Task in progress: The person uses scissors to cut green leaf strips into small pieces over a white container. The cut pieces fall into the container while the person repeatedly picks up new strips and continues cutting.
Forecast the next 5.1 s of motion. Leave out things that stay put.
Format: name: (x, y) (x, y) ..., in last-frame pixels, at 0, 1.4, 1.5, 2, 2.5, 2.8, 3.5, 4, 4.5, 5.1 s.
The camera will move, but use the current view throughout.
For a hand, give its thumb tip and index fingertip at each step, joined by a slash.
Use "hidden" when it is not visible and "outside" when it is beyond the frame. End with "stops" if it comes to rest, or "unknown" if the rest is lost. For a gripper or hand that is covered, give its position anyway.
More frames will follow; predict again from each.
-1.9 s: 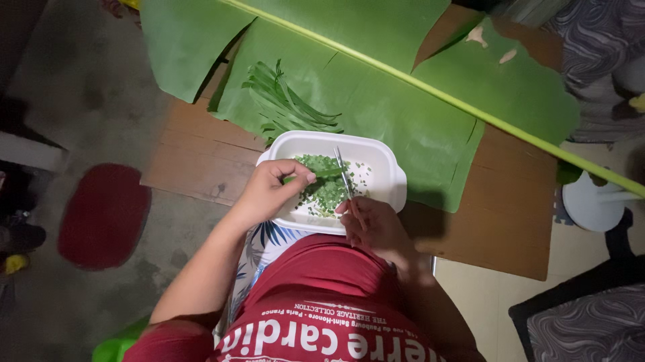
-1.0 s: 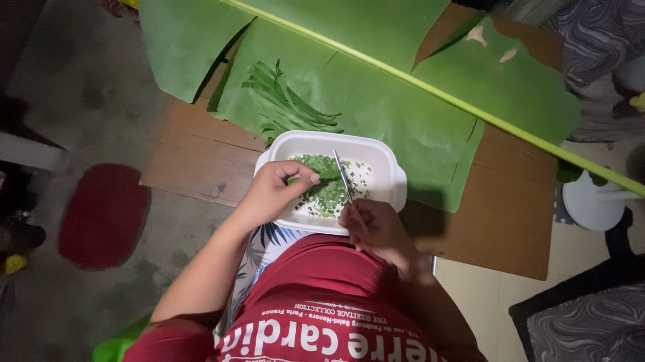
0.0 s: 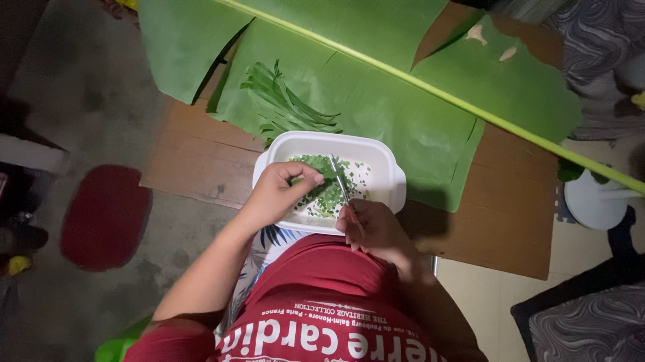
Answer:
green leaf strip: (324, 180) (322, 212) (322, 211) (314, 172) (318, 174) (317, 172) (318, 175) (320, 176) stops
left hand: (317, 180)/(320, 182) (324, 218)/(324, 217) (319, 213)/(321, 215) (294, 175)/(298, 177) (305, 177)/(306, 179) (304, 175)/(305, 178) (308, 177)/(308, 180) (310, 179)/(311, 182) stops

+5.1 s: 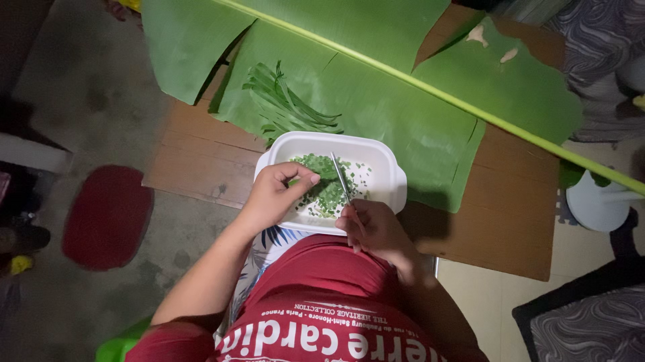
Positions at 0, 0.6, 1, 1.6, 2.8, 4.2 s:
orange-handled scissors: (347, 198) (347, 199) (351, 193) (360, 191) (349, 195) (346, 199)
green leaf strip: (322, 178) (324, 179) (325, 211) (322, 178) stops
left hand: (315, 179)/(315, 182) (316, 180)/(317, 183) (328, 216)/(324, 216) (296, 181)/(298, 181) (305, 181)/(306, 182) (311, 182)/(309, 186)
right hand: (338, 220)/(344, 229) (339, 216)/(342, 229) (342, 214)/(340, 218) (349, 219)/(347, 212) (342, 217)/(341, 222) (342, 218)/(340, 226)

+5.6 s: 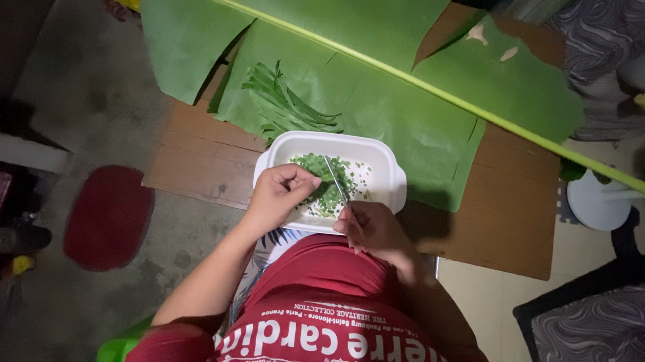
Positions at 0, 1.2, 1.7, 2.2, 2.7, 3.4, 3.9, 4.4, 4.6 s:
orange-handled scissors: (345, 200) (361, 187) (361, 188) (346, 201) (346, 200) (344, 201) stops
green leaf strip: (326, 181) (332, 202) (334, 202) (322, 176) (324, 179) stops
left hand: (316, 183)/(314, 188) (320, 205)/(320, 205) (321, 205)/(322, 205) (308, 177)/(306, 179) (311, 181)/(311, 183) (315, 183)/(314, 184) (315, 183)/(315, 185) stops
right hand: (336, 225)/(343, 232) (346, 206)/(350, 214) (345, 207)/(350, 215) (343, 229)/(340, 227) (343, 221)/(342, 229) (340, 226)/(341, 229) (343, 220)/(344, 233) (337, 226)/(344, 234) (337, 230)/(343, 235)

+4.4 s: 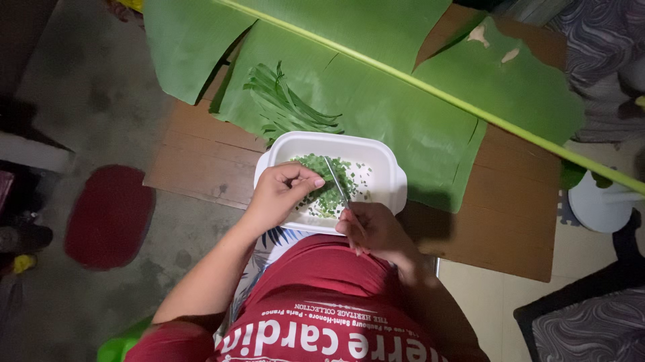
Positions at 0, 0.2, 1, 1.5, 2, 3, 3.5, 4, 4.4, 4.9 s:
orange-handled scissors: (344, 200) (342, 202) (340, 202) (351, 199) (348, 202) (353, 207) (352, 206) (351, 209) (350, 209) (360, 189)
green leaf strip: hidden hidden hidden hidden hidden hidden (281, 107) (283, 105) (275, 85) (297, 184)
left hand: (319, 184)/(320, 184) (320, 183)/(320, 184) (325, 186)/(325, 186) (320, 185)/(320, 185) (330, 186)/(331, 171) (314, 156)/(311, 154) (280, 100)/(268, 95) (274, 86)/(272, 87) (261, 48)/(261, 46) (311, 171)/(317, 172)
right hand: (337, 226)/(344, 234) (338, 229)/(343, 234) (333, 229)/(340, 234) (343, 222)/(352, 227) (340, 227)/(344, 222) (348, 236)/(349, 227) (345, 234)/(348, 224) (342, 234)/(347, 225) (342, 236)/(345, 227) (347, 215)/(347, 208)

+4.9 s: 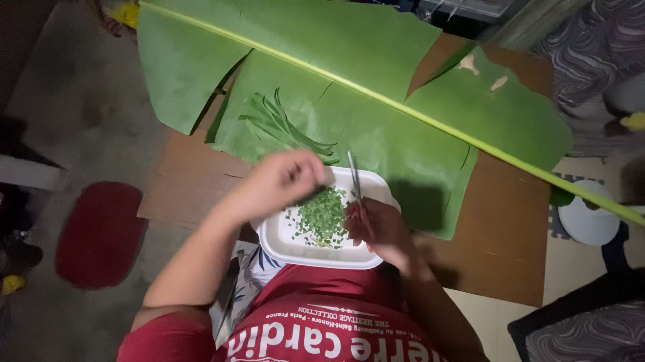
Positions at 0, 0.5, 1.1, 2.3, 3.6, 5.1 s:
orange-handled scissors: (359, 198) (351, 194) (364, 192) (350, 216) (348, 219) (352, 206)
green leaf strip: (300, 191) (292, 211) (299, 209) (297, 196) (298, 196) (290, 200)
left hand: (314, 179)/(320, 180) (322, 221)/(322, 215) (324, 212)/(323, 210) (317, 199)/(317, 198) (321, 197)/(323, 198) (302, 209)/(308, 209)
right hand: (347, 223)/(347, 216) (336, 217)/(337, 213) (345, 211)/(346, 210) (345, 238)/(345, 239) (341, 242)/(345, 243) (345, 236)/(341, 231)

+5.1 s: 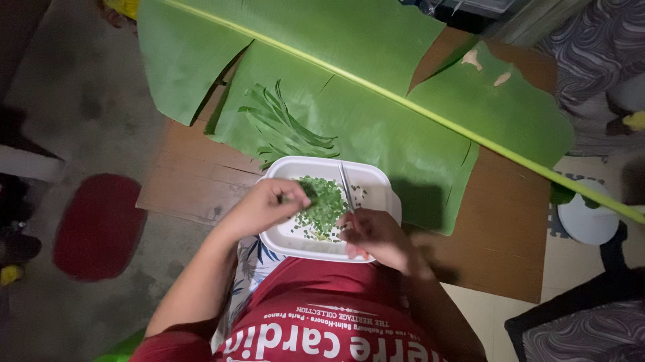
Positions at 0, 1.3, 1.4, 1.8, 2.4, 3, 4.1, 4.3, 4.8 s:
orange-handled scissors: (351, 204) (346, 211) (346, 211) (344, 214) (343, 214) (341, 215) (338, 212) (337, 212) (351, 206)
green leaf strip: (288, 198) (300, 194) (300, 194) (300, 193) (301, 193) (302, 194) (304, 227) (304, 227) (305, 192)
left hand: (300, 207)/(306, 207) (307, 197)/(310, 198) (307, 198)/(311, 198) (308, 197)/(311, 199) (312, 197)/(314, 200) (316, 197)/(316, 200) (320, 238)/(321, 237) (320, 239)/(320, 238) (297, 199)/(298, 203)
right hand: (344, 234)/(340, 230) (339, 232)/(344, 239) (339, 233)/(343, 236) (339, 237)/(342, 239) (337, 239)/(342, 242) (334, 237)/(340, 243) (335, 235)/(333, 237) (333, 237)/(338, 242) (345, 238)/(341, 229)

